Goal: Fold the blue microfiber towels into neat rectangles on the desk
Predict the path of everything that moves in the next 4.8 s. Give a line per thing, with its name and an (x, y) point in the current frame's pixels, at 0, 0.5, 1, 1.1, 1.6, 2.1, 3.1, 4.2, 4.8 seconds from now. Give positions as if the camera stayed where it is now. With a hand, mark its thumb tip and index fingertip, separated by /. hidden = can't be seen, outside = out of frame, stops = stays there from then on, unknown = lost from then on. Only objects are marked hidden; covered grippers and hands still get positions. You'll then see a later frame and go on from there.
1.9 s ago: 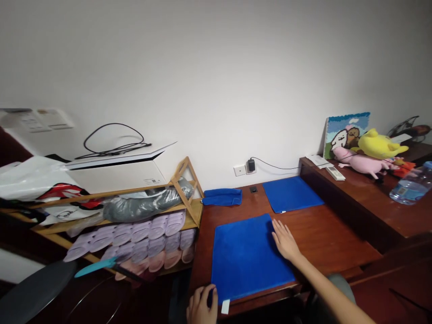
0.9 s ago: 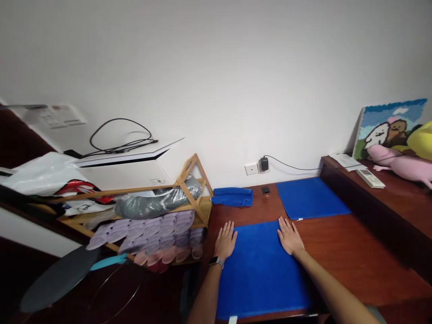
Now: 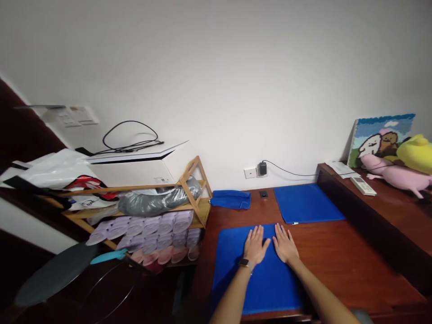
left hand: (266, 239)/(262, 226) (232, 237)/(229, 226) (276, 245)/(273, 230) (281, 248)/(277, 233) (235, 254)/(230, 240) (258, 257)/(255, 241) (254, 275)/(250, 256) (266, 262)/(263, 244) (227, 254)/(221, 241)
right hand: (274, 237)/(274, 225) (275, 236)/(276, 225) (277, 238)/(275, 227) (277, 239)/(275, 227) (277, 239)/(277, 227) (279, 259)/(280, 244) (284, 284)/(285, 263) (278, 258)/(279, 243) (275, 255)/(277, 241)

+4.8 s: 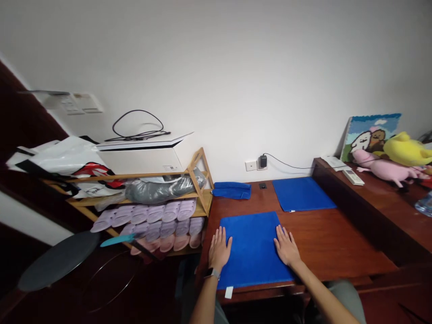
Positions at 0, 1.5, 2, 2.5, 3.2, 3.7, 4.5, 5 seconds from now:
left hand: (230, 238)/(224, 226) (231, 225)/(227, 216) (248, 223)/(247, 212) (234, 225)/(231, 216) (220, 225)/(219, 217) (242, 231)/(240, 220) (255, 234)/(251, 223) (234, 234)/(229, 224)
right hand: (275, 238)/(276, 226) (270, 222)/(273, 213) (270, 221)/(272, 212) unknown

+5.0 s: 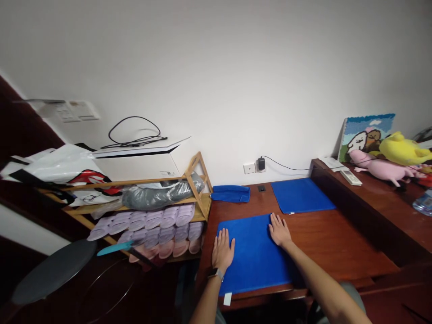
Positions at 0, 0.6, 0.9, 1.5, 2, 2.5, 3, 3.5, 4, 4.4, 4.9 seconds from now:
square blue microfiber towel: (252, 252) (252, 252) (252, 252) (252, 252) (253, 255) (258, 264) (259, 254) stops
left hand: (233, 239)/(228, 229) (263, 227)/(261, 217) (226, 229)/(222, 220) (220, 305)/(227, 288) (208, 286)/(216, 278) (211, 217)/(210, 210) (237, 242)/(235, 231) (236, 242)/(232, 231) (273, 230)/(271, 218) (254, 226)/(249, 216) (236, 230)/(235, 219)
right hand: (270, 225)/(271, 216) (270, 225)/(272, 215) (269, 225)/(272, 215) (299, 299)/(288, 281) (308, 279)/(297, 270) (299, 210)/(296, 206) (280, 234)/(280, 224) (276, 228)/(279, 218) stops

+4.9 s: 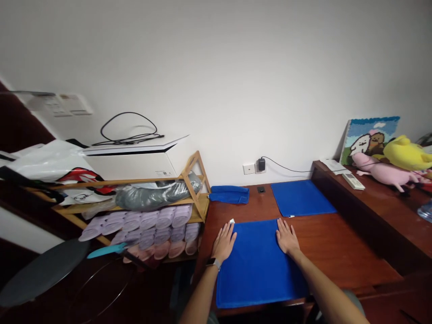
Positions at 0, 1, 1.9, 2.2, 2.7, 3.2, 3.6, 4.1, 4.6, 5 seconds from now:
left hand: (234, 232)/(233, 221) (230, 236)/(227, 226) (240, 258)/(237, 242) (243, 265)/(240, 248) (283, 261)/(280, 243) (229, 263)/(224, 247) (275, 254)/(271, 239) (255, 234)/(252, 223) (232, 246)/(232, 234) (221, 309)/(226, 298)
right hand: (278, 230)/(278, 220) (277, 229)/(278, 219) (280, 239)/(280, 227) (286, 263)/(286, 247) (287, 263)/(286, 247) (286, 262)/(285, 246) (277, 232)/(278, 222) (277, 233)/(277, 222) (277, 234)/(278, 223) (305, 308)/(295, 288)

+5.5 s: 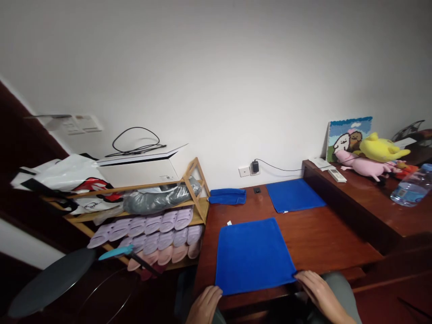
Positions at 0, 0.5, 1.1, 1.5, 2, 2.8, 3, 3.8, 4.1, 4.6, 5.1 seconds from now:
square blue microfiber towel: (253, 255) (255, 268) (255, 252) (256, 250) (256, 250) (256, 250) (256, 250) (256, 250) (256, 250) (256, 250) (263, 257)
left hand: (212, 301)/(227, 293) (205, 228)/(203, 223) (225, 225)/(228, 225) (243, 224)/(246, 219) (238, 230)/(234, 221) (239, 243)/(234, 232) (223, 246)/(219, 235) (238, 259)/(233, 246) (229, 262)/(225, 248) (220, 297)/(232, 284) (217, 276)/(225, 270)
right hand: (301, 287)/(290, 280) (303, 222)/(299, 220) (276, 215)/(272, 216) (272, 223)/(270, 214) (272, 226)/(273, 217) (273, 226)/(274, 217) (273, 225)/(274, 217) (279, 250)/(279, 237) (279, 248)/(279, 236) (303, 289)/(288, 272) (317, 263)/(306, 254)

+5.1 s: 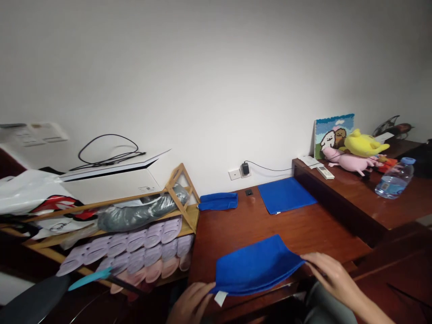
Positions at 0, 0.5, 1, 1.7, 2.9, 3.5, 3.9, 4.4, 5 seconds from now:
square blue microfiber towel: (255, 267) (292, 237) (284, 170) (285, 195) stops
long blue microfiber towel: (218, 202) (218, 202) (218, 202) (218, 202) (220, 188) (220, 216) (227, 254) (248, 234) (252, 249)
left hand: (207, 296)/(216, 287) (250, 206)/(249, 208) (258, 176)/(259, 175) (274, 212)/(274, 211) (210, 161)/(210, 161) (203, 149)/(200, 146) (148, 158)/(148, 158) (149, 192)/(149, 193) (162, 207)/(163, 204)
right hand: (311, 268)/(299, 259) (322, 192)/(318, 193) (313, 163)/(309, 162) (316, 200)/(312, 199) (284, 233)/(279, 233) (253, 229)/(256, 213) (283, 254)/(283, 255) (342, 230)/(338, 227) (332, 225)/(333, 229)

